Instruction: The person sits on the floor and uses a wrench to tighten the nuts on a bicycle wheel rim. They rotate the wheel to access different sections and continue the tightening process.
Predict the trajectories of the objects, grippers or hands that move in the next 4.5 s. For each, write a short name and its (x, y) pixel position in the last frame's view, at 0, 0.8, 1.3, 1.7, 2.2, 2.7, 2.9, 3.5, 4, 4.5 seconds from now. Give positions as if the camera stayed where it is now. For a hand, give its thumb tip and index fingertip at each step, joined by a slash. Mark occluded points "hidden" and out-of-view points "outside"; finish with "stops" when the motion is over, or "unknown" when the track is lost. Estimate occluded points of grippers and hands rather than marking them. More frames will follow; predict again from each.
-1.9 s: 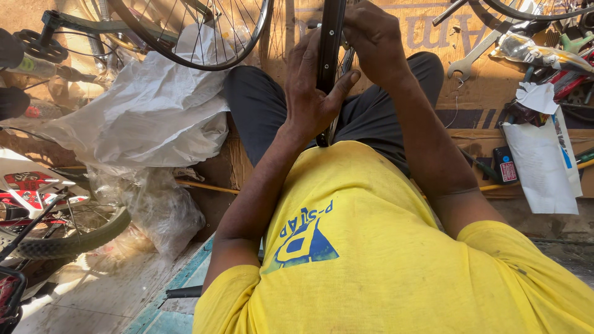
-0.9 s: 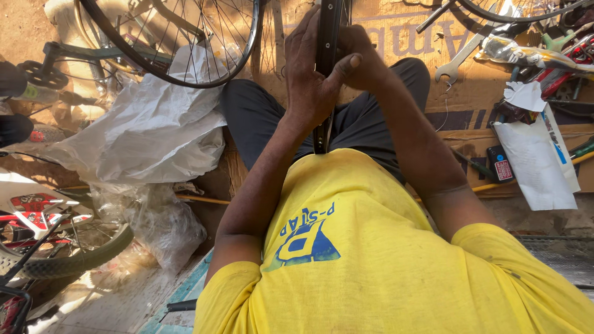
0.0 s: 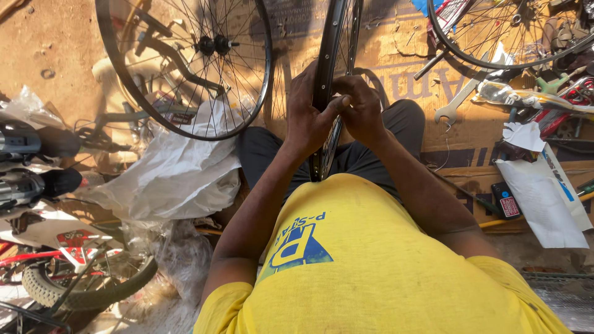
black spoked bicycle wheel rim: (327, 74) (333, 77) (328, 74) (320, 97) (314, 108) (312, 107) (307, 107) (320, 107) (324, 106) (318, 108)
left hand: (349, 100)/(323, 57) (353, 103)/(330, 61) (348, 106)/(328, 67) (344, 111)/(317, 73) (340, 113)/(308, 74) (340, 119)/(310, 80) (331, 114)/(303, 77) (348, 119)/(319, 78) (349, 117)/(318, 76) (344, 116)/(316, 77)
right hand: (335, 99)/(337, 83) (343, 95)/(343, 82) (337, 99)/(339, 85) (332, 112)/(330, 82) (306, 108)/(309, 94) (316, 103)/(325, 88) (311, 128)/(316, 114) (338, 109)/(328, 102) (311, 104)/(318, 97) (335, 98)/(328, 88)

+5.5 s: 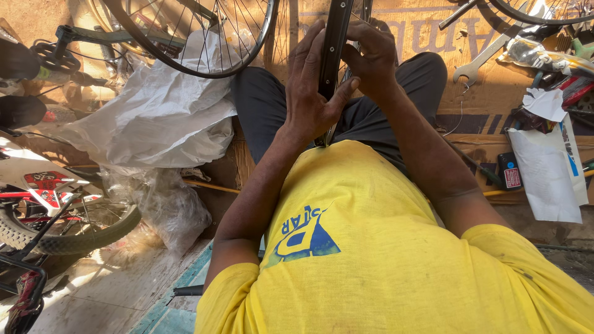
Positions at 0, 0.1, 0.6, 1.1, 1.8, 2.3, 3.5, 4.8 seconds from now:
black spoked bicycle wheel rim: (332, 54) (336, 52) (326, 47) (318, 49) (319, 49) (325, 47) (333, 44) (328, 47)
left hand: (360, 81)/(325, 32) (362, 72)/(326, 19) (360, 56)/outside (349, 55)/(316, 4) (350, 55)/(315, 5) (356, 55)/(323, 5) (364, 54)/outside (358, 63)/(323, 8)
right hand: (336, 47)/(338, 34) (335, 49)/(333, 36) (338, 57)/(336, 27) (330, 59)/(325, 47) (325, 64)/(322, 52) (337, 57)/(334, 37) (315, 45)/(325, 28) (317, 61)/(320, 47)

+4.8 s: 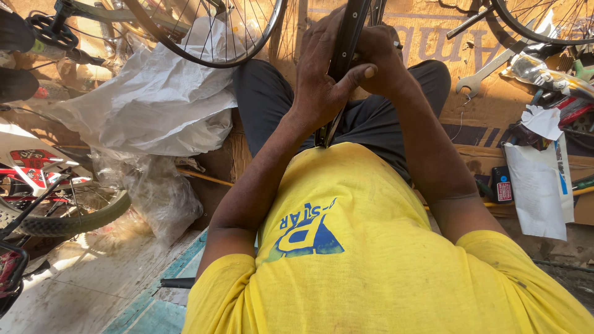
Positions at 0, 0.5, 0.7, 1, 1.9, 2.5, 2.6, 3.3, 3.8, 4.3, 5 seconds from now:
black spoked bicycle wheel rim: (343, 53) (346, 52) (350, 53) (346, 56) (354, 50) (352, 57) (350, 55) (350, 54) (350, 57) (350, 58) (357, 61)
left hand: (372, 72)/(343, 14) (377, 76)/(349, 14) (376, 79)/(350, 17) (375, 75)/(347, 17) (382, 63)/(350, 6) (381, 74)/(351, 15) (380, 74)/(352, 16) (379, 69)/(350, 27) (372, 84)/(348, 43) (380, 73)/(354, 17) (386, 88)/(360, 24)
right hand: (330, 65)/(334, 52) (355, 59)/(344, 35) (343, 58)/(357, 42) (350, 63)/(355, 49) (371, 63)/(355, 35) (341, 59)/(354, 38) (331, 58)/(341, 47) (356, 56)/(361, 41) (361, 36)/(356, 34) (380, 71)/(372, 38) (339, 54)/(353, 44)

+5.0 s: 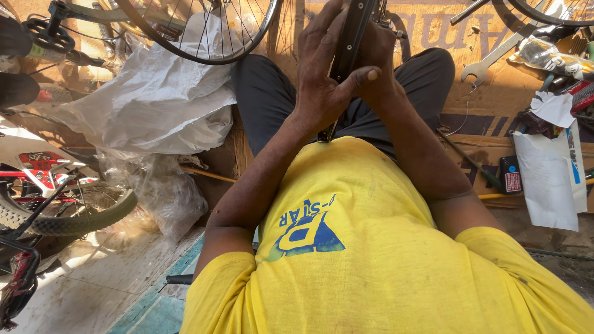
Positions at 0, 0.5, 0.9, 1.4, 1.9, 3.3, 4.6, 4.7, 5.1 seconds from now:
black spoked bicycle wheel rim: (346, 51) (342, 47) (344, 48) (347, 49) (342, 46) (334, 50) (324, 41) stops
left hand: (377, 77)/(345, 13) (372, 80)/(342, 15) (372, 78)/(341, 16) (374, 83)/(346, 17) (370, 77)/(343, 16) (362, 67)/(329, 18) (357, 48)/outside (359, 51)/outside (360, 54)/outside
right hand: (328, 45)/(341, 34) (324, 51)/(349, 39) (361, 59)/(352, 52) (352, 81)/(354, 56) (365, 54)/(345, 38) (343, 33)/(339, 15) (334, 50)/(326, 33) (343, 49)/(338, 13) (360, 53)/(331, 22)

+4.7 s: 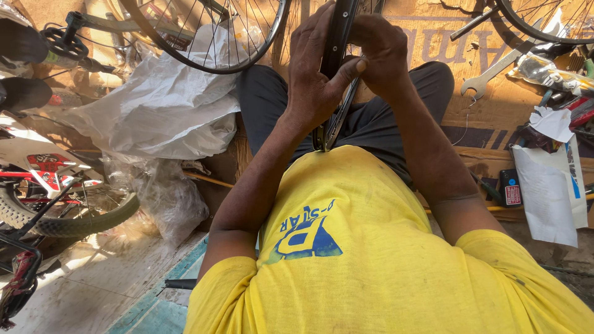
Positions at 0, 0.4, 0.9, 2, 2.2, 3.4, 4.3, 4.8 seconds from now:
black spoked bicycle wheel rim: (334, 54) (338, 55) (334, 57) (335, 55) (335, 56) (338, 59) (351, 37) (358, 24)
left hand: (366, 66)/(334, 9) (367, 68)/(337, 10) (362, 66)/(335, 13) (367, 57)/(336, 5) (368, 59)/(336, 7) (369, 71)/(343, 16) (376, 71)/(353, 14) outside
right hand: (351, 63)/(348, 28) (367, 67)/(341, 37) (337, 70)/(343, 57) (347, 53)/(351, 39) (324, 44)/(332, 30) (341, 58)/(345, 51) (351, 64)/(353, 29) (348, 69)/(342, 37)

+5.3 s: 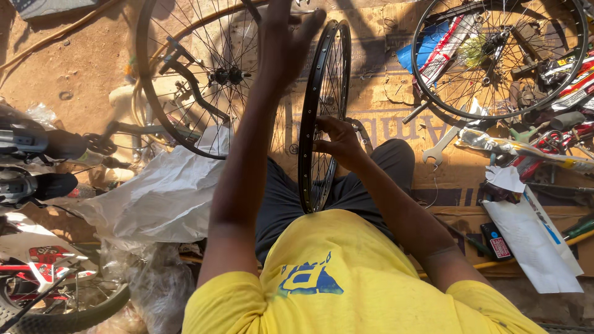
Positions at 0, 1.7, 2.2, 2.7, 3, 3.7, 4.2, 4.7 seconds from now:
black spoked bicycle wheel rim: (324, 116) (328, 112) (312, 129) (314, 119) (315, 123) (315, 123) (317, 115) (314, 126)
right hand: (311, 146)/(309, 121) (320, 120)/(316, 110) (318, 114)/(306, 104) (321, 131)/(314, 123) (323, 130)/(319, 111) (327, 134)/(318, 111) (318, 136)/(315, 120) (324, 132)/(330, 127)

